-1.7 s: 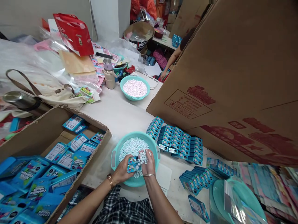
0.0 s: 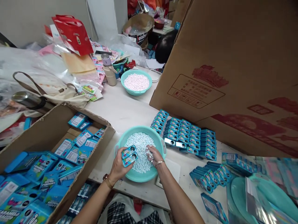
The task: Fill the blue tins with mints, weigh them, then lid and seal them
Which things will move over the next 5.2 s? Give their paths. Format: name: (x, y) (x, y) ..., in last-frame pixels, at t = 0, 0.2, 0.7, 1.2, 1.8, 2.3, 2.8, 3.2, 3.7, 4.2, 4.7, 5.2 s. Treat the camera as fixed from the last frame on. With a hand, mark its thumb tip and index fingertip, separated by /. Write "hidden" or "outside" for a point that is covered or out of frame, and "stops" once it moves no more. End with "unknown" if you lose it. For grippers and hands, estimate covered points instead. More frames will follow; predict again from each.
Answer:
blue mint tin: (129, 152) (135, 151) (136, 152) (138, 152) (138, 153) (134, 154) (136, 151) (137, 159) (141, 171) (170, 204) (182, 180) (179, 177)
blue mint tin: (130, 160) (136, 158) (136, 161) (139, 159) (137, 160) (135, 162) (136, 159) (137, 167) (141, 181) (170, 217) (181, 189) (175, 186)
left hand: (132, 162)/(126, 149) (136, 161)/(133, 147) (137, 163)/(134, 149) (139, 162)/(136, 148) (140, 164)/(137, 148) (136, 163)/(132, 149) (139, 162)/(133, 149) (140, 168)/(133, 151) (146, 176)/(139, 157) (176, 221)/(172, 203) (183, 195)/(184, 183) (176, 191)/(179, 182)
right hand: (147, 145)/(147, 148) (153, 141)/(150, 142) (155, 141)/(154, 142) (150, 148)/(148, 147) (141, 149)/(141, 143) (152, 146)/(149, 144) (144, 153)/(143, 144) (153, 159)/(146, 151) (149, 180)/(144, 163) (168, 214)/(181, 204) (177, 189)/(189, 180) (179, 190)/(186, 177)

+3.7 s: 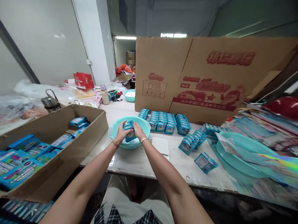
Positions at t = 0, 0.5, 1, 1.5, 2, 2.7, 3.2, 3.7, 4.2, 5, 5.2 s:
blue mint tin: (129, 125) (147, 123) (163, 134) (162, 137) (160, 138) (159, 139) (162, 136) stops
blue mint tin: (130, 134) (148, 130) (164, 138) (160, 140) (158, 141) (134, 155) (135, 154) (136, 154) (134, 156) (133, 151) (133, 150)
handful of pale blue mints: hidden hidden hidden hidden hidden hidden hidden hidden hidden (137, 128) (154, 128)
left hand: (133, 128)/(127, 121) (152, 131)/(146, 121) (166, 142)/(163, 132) (162, 146)/(162, 137) (160, 147)/(160, 134) (137, 159)/(134, 150) (139, 158)/(137, 153) (139, 157)/(135, 153) (139, 156)/(136, 156) (136, 152)/(133, 151) (133, 158)/(125, 152)
right hand: (133, 121)/(130, 121) (149, 138)/(153, 123) (163, 144)/(168, 133) (165, 147)/(168, 135) (166, 141)/(159, 133) (160, 138)/(158, 135) (176, 132)/(177, 133) (143, 137)/(143, 130) (126, 137)/(127, 133) (138, 123)/(137, 124) (154, 122)/(153, 123)

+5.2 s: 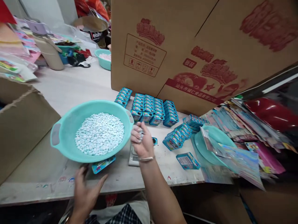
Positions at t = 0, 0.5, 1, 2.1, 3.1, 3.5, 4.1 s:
handful of pale blue mints: (141, 134) (164, 137) (165, 134) hidden (169, 134) (173, 139) (178, 148)
left hand: (104, 176)/(90, 167) (152, 146)/(150, 131) (154, 143)/(152, 133) (135, 168)/(127, 150) (150, 146)/(143, 130) (137, 172)/(128, 153) (149, 151)/(140, 134)
right hand: (141, 122)/(140, 125) (171, 124)/(166, 128) (171, 123)/(166, 126) (179, 133)/(177, 135) (174, 125)/(170, 128) (189, 135)/(185, 138) (181, 139)/(177, 140)

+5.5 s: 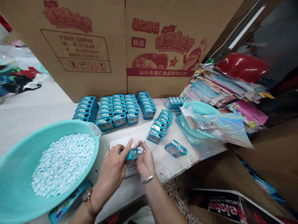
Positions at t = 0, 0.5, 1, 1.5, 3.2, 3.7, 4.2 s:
blue mint tin: (131, 154) (124, 149) (174, 158) stops
blue mint tin: (70, 203) (70, 203) (70, 203) (70, 203) (70, 203) (89, 200) (119, 152)
handful of pale blue mints: (140, 149) (147, 148) hidden hidden hidden (159, 176) (154, 157)
left hand: (127, 157)/(133, 139) (126, 152)/(122, 144) (94, 187)/(96, 170) (102, 175)/(100, 159) (71, 217)/(36, 215) (90, 206)/(86, 194) (117, 161)/(109, 146)
right hand: (142, 139)/(140, 142) (151, 139)/(149, 140) (153, 142)/(152, 142) (150, 150)/(148, 149) (163, 160)/(161, 159) (156, 166)/(154, 164) (154, 150)/(152, 148)

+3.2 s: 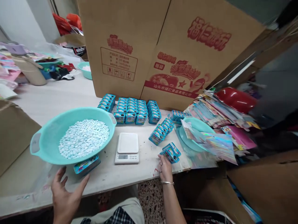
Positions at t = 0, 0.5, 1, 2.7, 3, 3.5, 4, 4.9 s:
blue mint tin: (87, 164) (103, 165) (130, 138) (84, 131) (81, 128) (79, 125) (99, 126) (131, 139)
handful of pale blue mints: hidden (156, 165) (154, 150) hidden (86, 132) (86, 130) (120, 129) (155, 149)
left hand: (90, 172)/(67, 164) (103, 169)/(100, 161) (127, 144)/(123, 132) (70, 126)/(99, 123) (64, 122)/(94, 118) (66, 121)/(90, 116) (102, 129)/(97, 120) (108, 167)/(106, 155)
right hand: (161, 154)/(159, 155) (156, 157)/(153, 156) (155, 145)/(154, 143) (85, 118)/(85, 120) (85, 120)/(83, 120) (86, 121)/(86, 119) (124, 121)/(122, 119) (156, 141)/(156, 140)

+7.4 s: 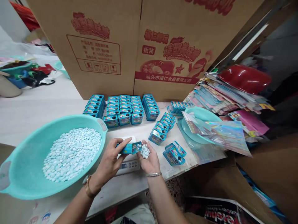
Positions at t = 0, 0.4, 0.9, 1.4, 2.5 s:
handful of pale blue mints: (145, 151) (150, 153) (152, 150) (146, 147) (139, 143)
left hand: (127, 152)/(131, 138) (126, 149)/(124, 140) (104, 177)/(103, 163) (110, 171)/(107, 157) (126, 148)/(126, 137)
right hand: (146, 143)/(145, 141) (149, 143)/(149, 142) (151, 141)/(150, 140) (145, 137)/(144, 138) (136, 132)/(134, 134)

